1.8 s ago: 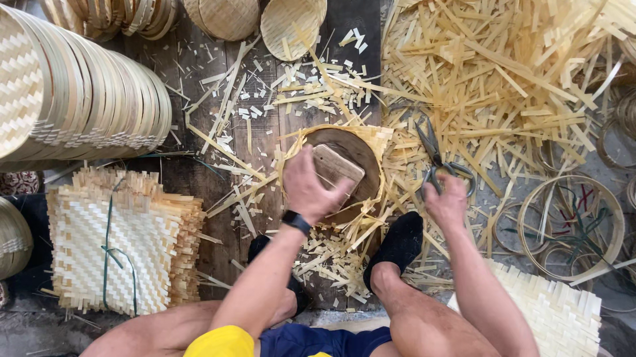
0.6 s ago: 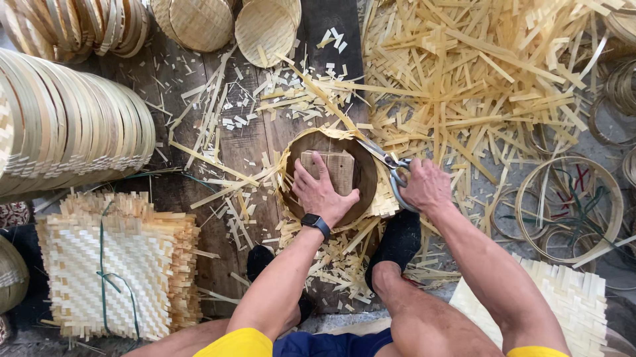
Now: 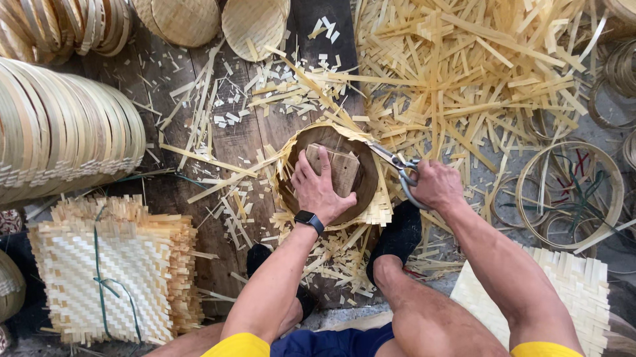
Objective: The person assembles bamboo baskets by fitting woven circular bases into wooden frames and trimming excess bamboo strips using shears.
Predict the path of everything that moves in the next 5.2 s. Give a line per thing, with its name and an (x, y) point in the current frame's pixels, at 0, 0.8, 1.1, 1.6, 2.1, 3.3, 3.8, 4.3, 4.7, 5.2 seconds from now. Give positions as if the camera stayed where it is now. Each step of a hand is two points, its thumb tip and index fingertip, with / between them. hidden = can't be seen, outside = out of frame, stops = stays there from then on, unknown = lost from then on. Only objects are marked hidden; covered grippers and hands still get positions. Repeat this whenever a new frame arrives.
large metal shears: (399, 167) (403, 165) (380, 163) (382, 160) (390, 162) (390, 156) (381, 154) (383, 155) (379, 161) (391, 154)
left hand: (353, 195)/(319, 144) (331, 215)/(340, 154) (330, 219)/(346, 159) (355, 194)/(311, 149) (341, 212)/(326, 153) (350, 199)/(318, 149) (341, 210)/(334, 153) (351, 203)/(313, 148) (342, 215)/(329, 151) (353, 204)/(333, 153)
right hand: (408, 173)/(423, 173) (407, 161)/(419, 156) (394, 165)/(406, 152) (395, 160)/(407, 152) (398, 166)/(407, 152) (397, 174)/(412, 147) (386, 160)/(405, 145) (402, 156)/(405, 149) (395, 155)/(407, 146) (406, 154)/(409, 148)

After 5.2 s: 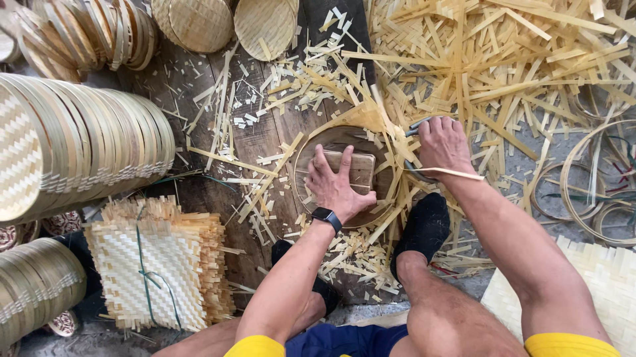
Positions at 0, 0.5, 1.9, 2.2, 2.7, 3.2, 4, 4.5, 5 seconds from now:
large metal shears: (413, 141) (414, 146) (409, 142) (410, 135) (405, 134) (464, 202) (463, 114) (455, 122) (455, 122)
left hand: (373, 196)/(348, 144) (367, 203)/(355, 150) (338, 225)/(370, 184) (338, 224)/(371, 183) (343, 222)/(371, 184) (362, 191)/(347, 148) (354, 118)/(344, 112) (374, 131)/(362, 126) (310, 134)/(306, 136)
right hand: (430, 140)/(433, 133) (430, 149)/(435, 143) (437, 146)/(441, 142) (439, 136)/(449, 135) (428, 149)/(439, 145) (454, 205)/(473, 211) (444, 158)/(455, 144) (390, 175)/(396, 175) (423, 133)/(420, 133)

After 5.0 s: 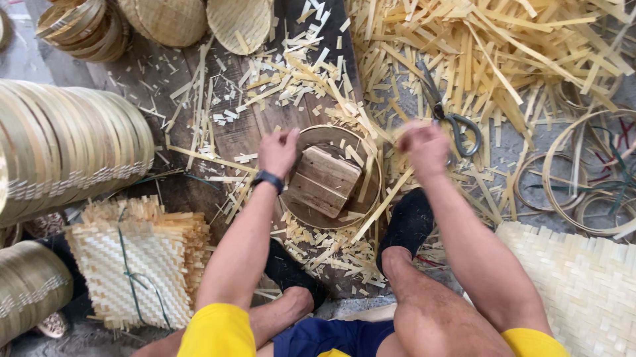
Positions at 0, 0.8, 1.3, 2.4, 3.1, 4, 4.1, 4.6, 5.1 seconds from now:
round wooden mold with block handle: (327, 179) (315, 172) (316, 170) (327, 153) (353, 172) (308, 160) (304, 159) (284, 154) (284, 154)
round woven bamboo tray: (329, 178) (327, 166) (325, 162) (321, 131) (249, 155) (350, 188) (352, 188) (349, 180) (346, 180)
left hand: (296, 130)/(292, 131) (283, 187)/(293, 188) (312, 208)/(316, 206) (285, 164)/(287, 138) (168, 133)/(191, 147) (337, 119)/(337, 112) (316, 131)/(307, 119) (290, 187)/(288, 181) (284, 184)/(285, 180)
right hand: (410, 128)/(407, 128) (372, 193)/(368, 195) (363, 196)/(360, 190) (326, 175)/(366, 136) (379, 196)/(368, 174) (405, 159)/(396, 152) (408, 165)/(400, 157) (412, 171)/(404, 164) (407, 177)/(397, 177)

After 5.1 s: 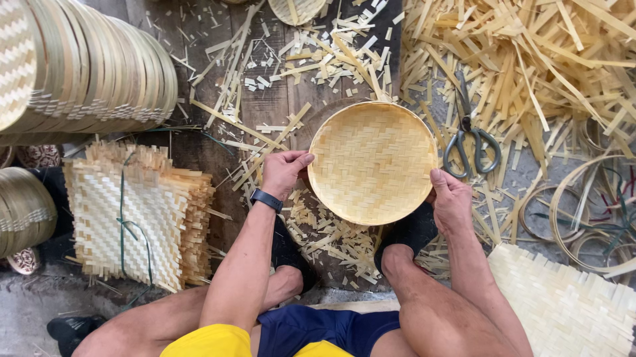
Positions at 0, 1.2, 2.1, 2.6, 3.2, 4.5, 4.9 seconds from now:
round woven bamboo tray: (373, 164) (351, 145) (352, 147) (353, 146) (354, 145) (364, 144) (362, 145)
left hand: (309, 155)/(308, 152) (319, 202)/(325, 185) (289, 137)/(289, 131) (285, 135)/(294, 136) (287, 136)/(291, 137) (298, 130)/(307, 126) (297, 134)/(308, 128)
right hand: (434, 171)/(422, 170) (410, 169)/(415, 159) (410, 164)/(414, 156) (413, 164)/(415, 155) (414, 163)/(417, 155) (426, 155)/(431, 142) (426, 153)/(430, 140)

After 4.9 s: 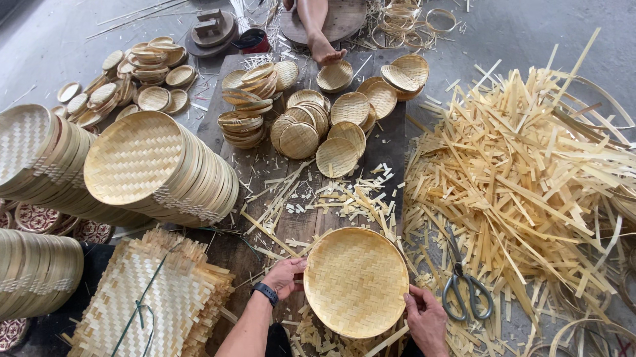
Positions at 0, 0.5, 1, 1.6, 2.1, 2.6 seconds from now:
round woven bamboo tray: (356, 282) (357, 283) (357, 261) (212, 119) (139, 133) (152, 140)
left hand: (306, 262)/(314, 260) (307, 263)/(313, 261) (354, 316)/(361, 287) (226, 164)/(226, 168) (174, 152)/(180, 154) (186, 156)/(188, 157)
right hand: (406, 297)/(408, 288) (408, 296)/(410, 288) (419, 313)/(421, 307) (398, 284)/(404, 280) unknown

